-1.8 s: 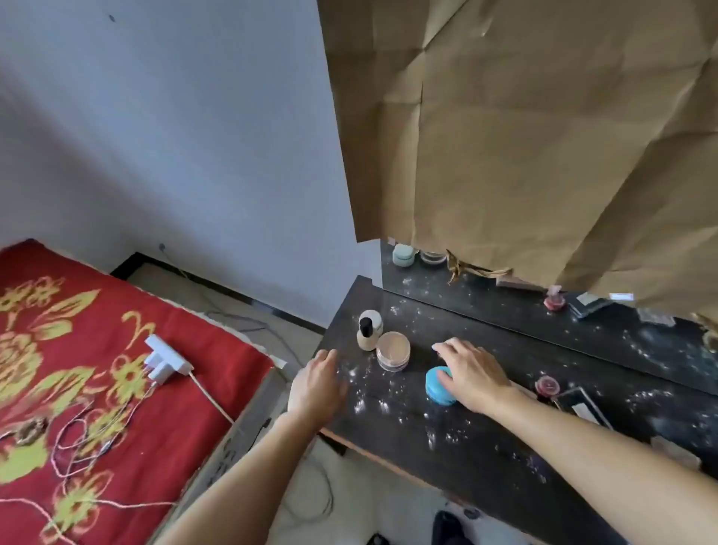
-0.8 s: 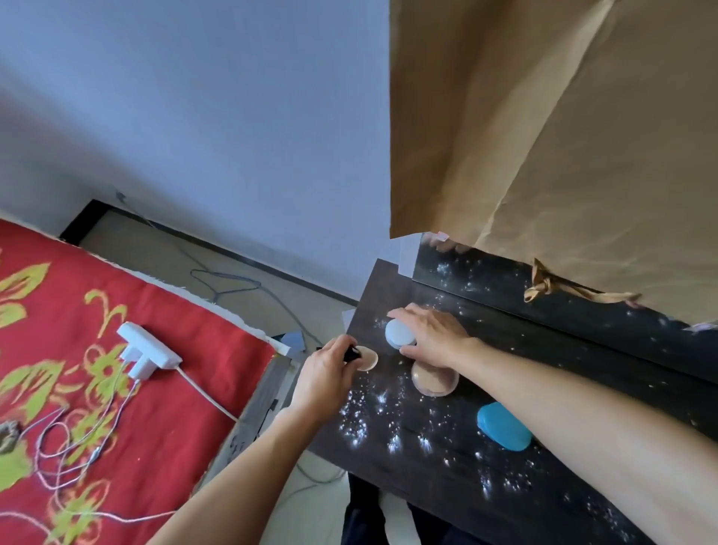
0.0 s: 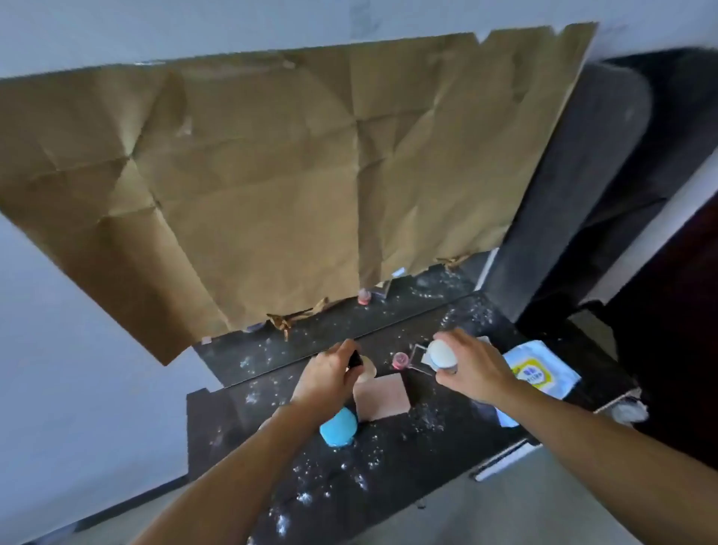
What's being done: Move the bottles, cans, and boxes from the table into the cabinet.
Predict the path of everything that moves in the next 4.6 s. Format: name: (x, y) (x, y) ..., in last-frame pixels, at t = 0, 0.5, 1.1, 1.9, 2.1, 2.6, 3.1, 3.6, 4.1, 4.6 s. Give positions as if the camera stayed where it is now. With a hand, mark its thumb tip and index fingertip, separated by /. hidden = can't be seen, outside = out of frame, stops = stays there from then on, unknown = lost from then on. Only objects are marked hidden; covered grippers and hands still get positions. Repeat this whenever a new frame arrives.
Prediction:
beige foundation bottle with black cap: (362, 366) (614, 365) (613, 273) (575, 236) stops
white cream jar: (441, 355) (701, 394) (711, 329) (660, 291) (661, 290) (611, 269) (574, 257) (581, 256) stops
left hand: (359, 361)/(357, 350) (611, 360)/(604, 349) (615, 266)/(605, 259) (579, 238)/(565, 229) (567, 242)/(560, 236) (564, 288)/(554, 279) (563, 311)/(548, 291) (575, 353)/(563, 353) (518, 509)/(505, 506) outside
right hand: (440, 375)/(435, 338) (700, 411)/(693, 369) (709, 336)/(703, 309) (664, 301)/(651, 279) (665, 300)/(652, 277) (617, 278)/(603, 255) (582, 269)/(575, 243) (596, 306)/(579, 301) (519, 394)/(494, 385) (399, 448)/(372, 425)

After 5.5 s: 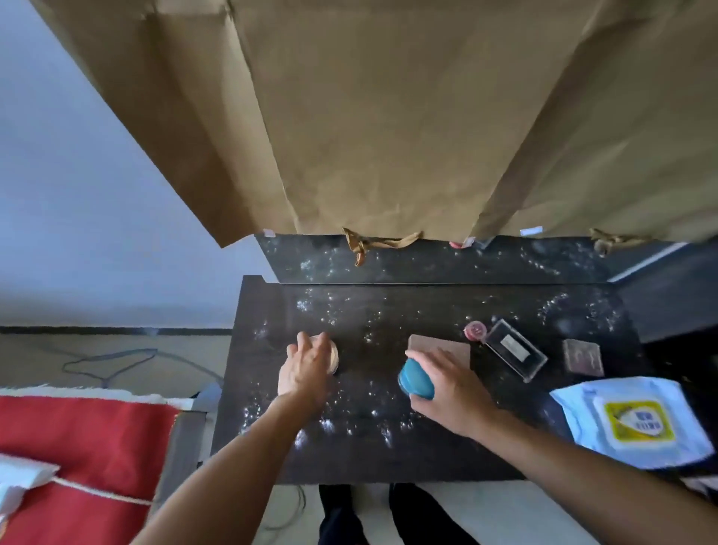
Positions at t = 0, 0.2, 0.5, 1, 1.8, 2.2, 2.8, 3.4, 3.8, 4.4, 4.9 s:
round clear powder jar: (325, 356) (359, 348) (484, 374) outside outside outside outside stops
teal jar: (416, 379) (455, 396) (579, 461) outside outside outside outside outside stops
flat pink box: (441, 352) (441, 352) (441, 352) (441, 352) (441, 352) (441, 352) (441, 352) (441, 352) (441, 352) (447, 363) (476, 330)
small red cosmetic pot: (475, 330) (475, 330) (475, 330) (475, 330) (475, 330) (475, 330) (475, 330) (475, 330) (475, 330) (475, 330) (531, 307)
left hand: (328, 377)/(325, 342) (358, 367)/(361, 331) (487, 397)/(499, 351) outside outside outside outside outside/(692, 408) (560, 416)/(542, 404) (424, 376)/(434, 319) (484, 355)/(460, 314)
right hand: (413, 395)/(408, 352) (447, 417)/(454, 369) (571, 481)/(588, 430) outside outside outside outside outside (661, 391)/(653, 381) (479, 331)/(467, 313) (528, 317)/(527, 302)

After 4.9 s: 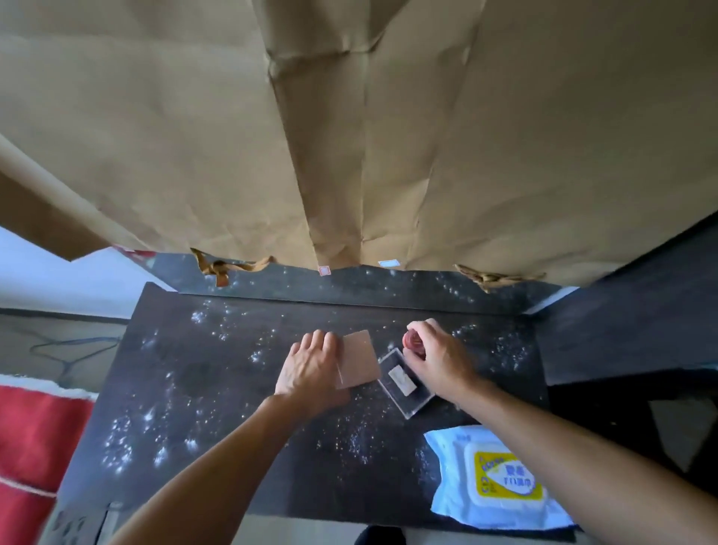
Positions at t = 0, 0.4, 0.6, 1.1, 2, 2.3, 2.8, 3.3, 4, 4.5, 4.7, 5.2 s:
flat pink box: (352, 360) (509, 404) (674, 454) outside outside outside stops
small red cosmetic pot: (414, 340) (566, 410) (662, 448) outside outside outside outside outside stops
black and clear rectangular case: (404, 382) (404, 382) (404, 382) (404, 382) (404, 382) (404, 382) (404, 382) (404, 382) (410, 382) (418, 393) (461, 408) outside
small clear pink makeup case: (476, 395) (476, 395) (476, 395) (476, 395) (476, 395) (476, 395) (476, 395) (476, 395) (472, 393) (488, 396) (548, 405) outside
left hand: (350, 389)/(337, 342) (510, 450)/(480, 386) (678, 513)/(638, 421) outside outside outside (717, 490)/(693, 462) (475, 520)/(466, 498) (425, 410)/(402, 351) (438, 426)/(409, 371) (479, 452)/(447, 389) outside/(714, 471)
right hand: (407, 352)/(410, 334) (565, 428)/(556, 401) (661, 472)/(657, 438) outside outside outside outside (714, 518)/(701, 495) (469, 412)/(480, 378) (489, 403)/(503, 391) (552, 416)/(564, 408) outside

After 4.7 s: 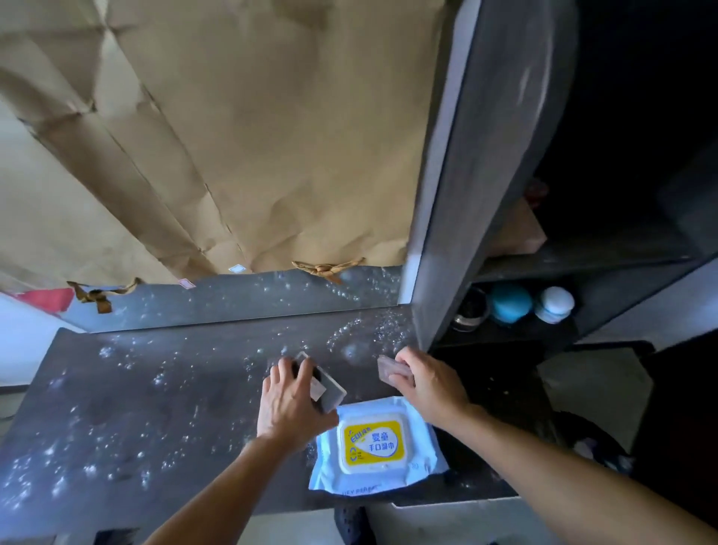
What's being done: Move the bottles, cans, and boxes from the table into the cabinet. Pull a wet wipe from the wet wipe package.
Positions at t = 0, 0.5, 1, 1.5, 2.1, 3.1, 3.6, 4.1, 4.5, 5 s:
black and clear rectangular case: (320, 385) (505, 420) (545, 414) (667, 249) (632, 210) (622, 206) (622, 206) (622, 206) hidden hidden
small clear pink makeup case: (393, 370) (625, 330) (570, 239) (573, 243) (577, 248) stops
blue wet wipe package: (375, 445) (375, 445) (375, 445) (375, 445) (375, 445) (374, 442) (393, 441) (594, 355) (656, 187) (585, 191)
left hand: (332, 419)/(310, 371) (521, 464)/(473, 385) (560, 463)/(514, 366) (693, 303)/(665, 193) (634, 245)/(641, 197) (331, 460)/(311, 444) (357, 457)/(349, 439) (540, 395)/(506, 329) (647, 236)/(595, 161) (578, 215)/(531, 193)
right hand: (392, 377)/(402, 369) (614, 322)/(610, 300) (562, 225)/(568, 209) (678, 282)/(682, 274) (693, 354)/(688, 348) (422, 436)/(430, 419) (441, 422)/(454, 442) (712, 337)/outside outside (655, 161)/(667, 115)

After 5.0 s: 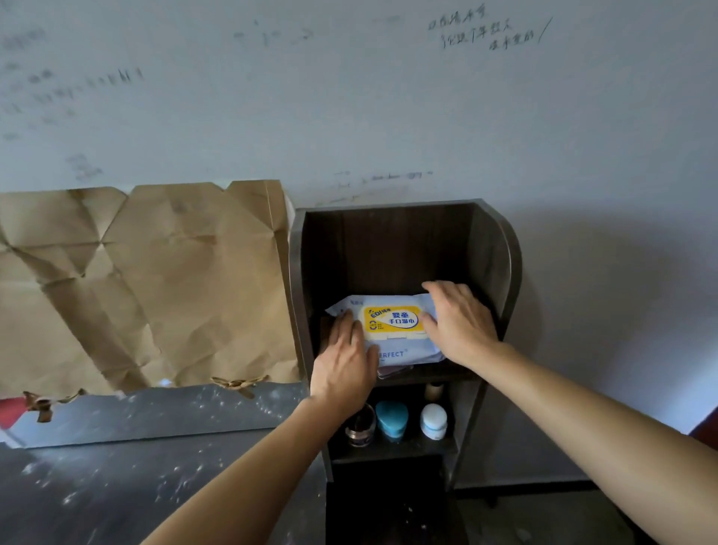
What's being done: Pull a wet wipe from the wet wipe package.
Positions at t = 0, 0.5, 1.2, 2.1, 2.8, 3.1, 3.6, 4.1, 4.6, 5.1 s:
white wet wipe: hidden hidden hidden (402, 315) (412, 277) (442, 301) (451, 322) (469, 374) (452, 396) outside
left hand: (376, 343)/(357, 328) (373, 347)/(351, 332) (376, 325)/(371, 298) (370, 313)/(367, 324) (363, 317)/(367, 318) (370, 314)/(370, 320) (385, 330)/(388, 326) (363, 340)/(374, 331) (355, 380)/(367, 361) outside
right hand: (421, 309)/(428, 283) (401, 299)/(409, 310) (416, 303)/(410, 302) (409, 307)/(407, 311) (438, 244)/(429, 250) (427, 261)/(426, 264) (425, 269)/(411, 266) (434, 330)/(407, 322) (435, 342)/(418, 332) (303, 484)/(301, 511)

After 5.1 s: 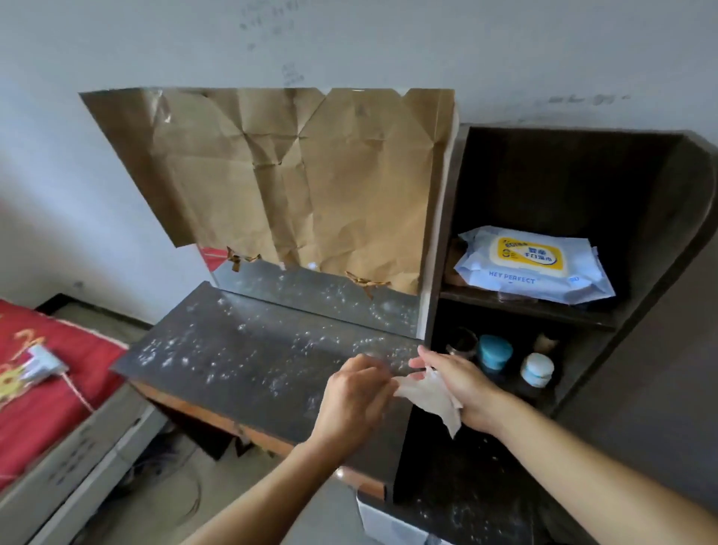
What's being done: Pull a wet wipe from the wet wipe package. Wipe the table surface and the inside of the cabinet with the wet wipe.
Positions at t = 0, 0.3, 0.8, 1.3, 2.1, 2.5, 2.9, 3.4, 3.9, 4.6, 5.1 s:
white wet wipe: (432, 397) (309, 448) (145, 446) (138, 396) (161, 309) (180, 304) (178, 312) (197, 286) (194, 298) (208, 296) (201, 304)
left hand: (396, 382)/(394, 386) (259, 428)/(267, 431) (87, 448)/(106, 447) (103, 383)/(107, 391) (140, 315)/(135, 317) (127, 328)/(129, 328) (132, 350)/(126, 356) (131, 346)/(130, 353) (130, 345)/(129, 354) (130, 346)/(130, 358) (172, 302)/(172, 318)
right hand: (417, 349)/(410, 369) (334, 451)/(341, 455) (172, 422)/(159, 409) (158, 360)/(154, 375) (177, 302)/(182, 300) (186, 295)/(189, 297) (176, 313)/(180, 309) (202, 286)/(201, 283) (199, 303)/(195, 297) (212, 302)/(209, 295) (210, 301)/(203, 301)

